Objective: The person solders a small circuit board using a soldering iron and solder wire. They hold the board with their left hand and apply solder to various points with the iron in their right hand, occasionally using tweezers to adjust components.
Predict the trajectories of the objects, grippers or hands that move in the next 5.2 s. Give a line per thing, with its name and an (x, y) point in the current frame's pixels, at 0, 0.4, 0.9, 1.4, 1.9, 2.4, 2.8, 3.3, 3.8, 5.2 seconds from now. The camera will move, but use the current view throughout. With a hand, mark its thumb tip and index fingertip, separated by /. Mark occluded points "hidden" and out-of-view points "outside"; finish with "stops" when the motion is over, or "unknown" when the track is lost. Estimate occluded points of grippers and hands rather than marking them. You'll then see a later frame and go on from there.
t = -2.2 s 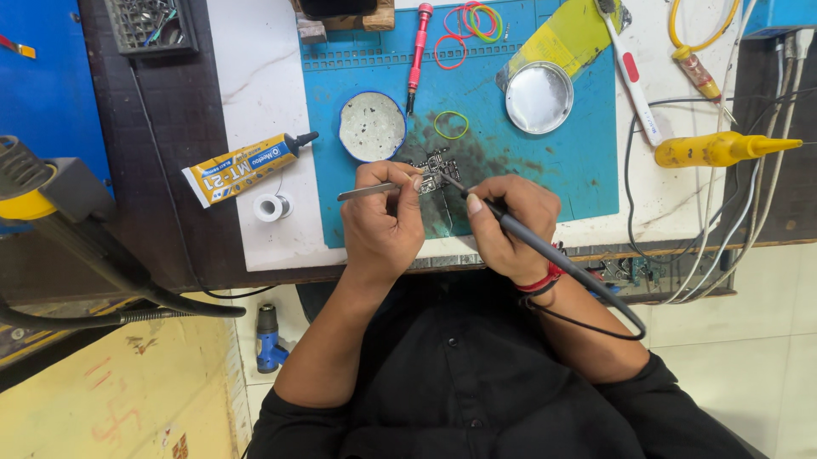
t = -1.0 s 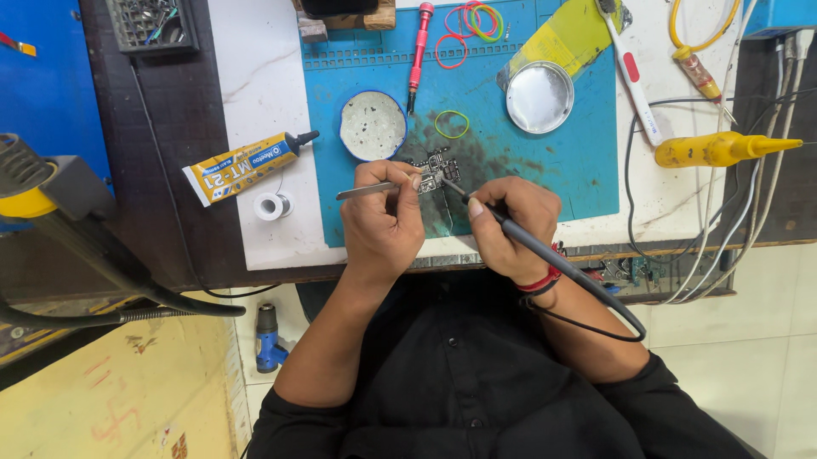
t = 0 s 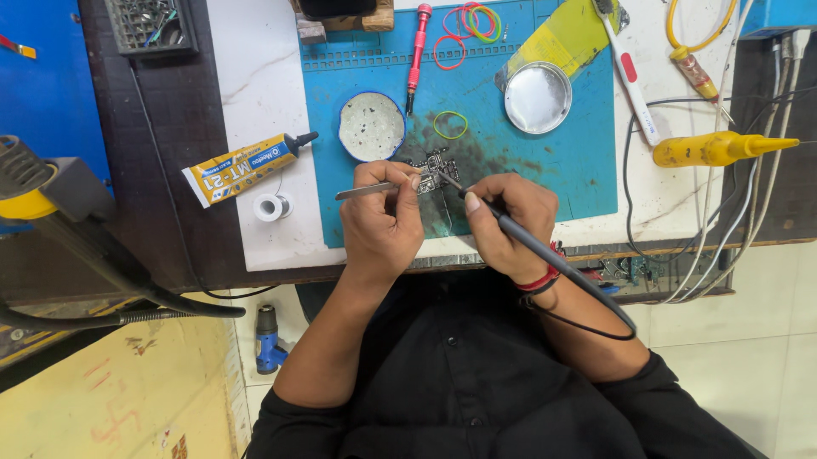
grey soldering iron: (511, 228) (495, 222) (470, 222) (507, 226) (507, 235) (507, 235) (507, 234) (499, 230) (497, 240) (495, 239)
right hand: (473, 198)/(480, 198) (466, 187)/(465, 158) (446, 195)/(456, 163) (473, 198)/(481, 187) (462, 208)/(468, 202) (462, 207)/(469, 203) (464, 209)/(469, 203) (461, 200)/(472, 188) (459, 214)/(468, 207) (455, 211)/(464, 203)

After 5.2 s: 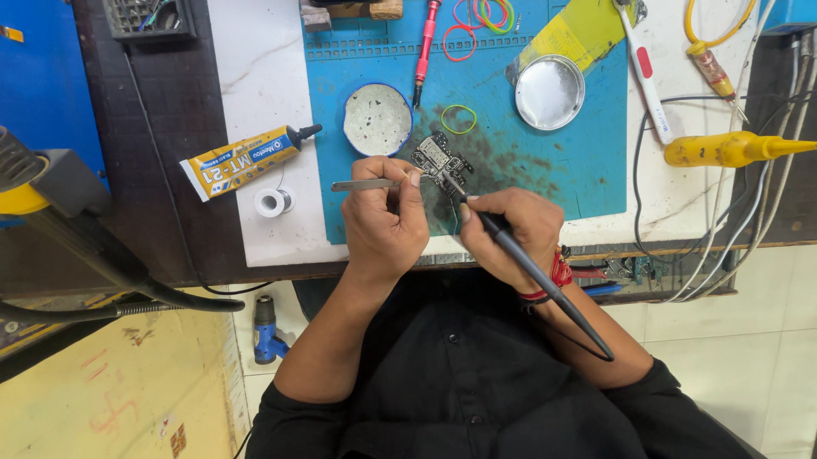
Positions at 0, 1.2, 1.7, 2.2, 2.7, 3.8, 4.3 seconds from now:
grey soldering iron: (506, 240) (521, 233) (599, 231) (523, 238) (516, 243) (514, 247) (524, 228)
metal tweezers: (378, 184) (377, 184) (343, 239) (336, 164) (350, 163) (340, 160) (388, 188)
left hand: (415, 173)/(398, 172) (414, 174)/(397, 173) (375, 215)/(364, 210) (367, 149)/(359, 131) (376, 148)/(370, 132) (371, 144)/(365, 131) (424, 182)/(420, 179)
right hand: (465, 210)/(475, 202) (484, 202)/(494, 195) (552, 203)/(554, 200) (490, 208)/(498, 200) (480, 209)/(491, 202) (476, 211)/(488, 205) (484, 199)/(499, 184)

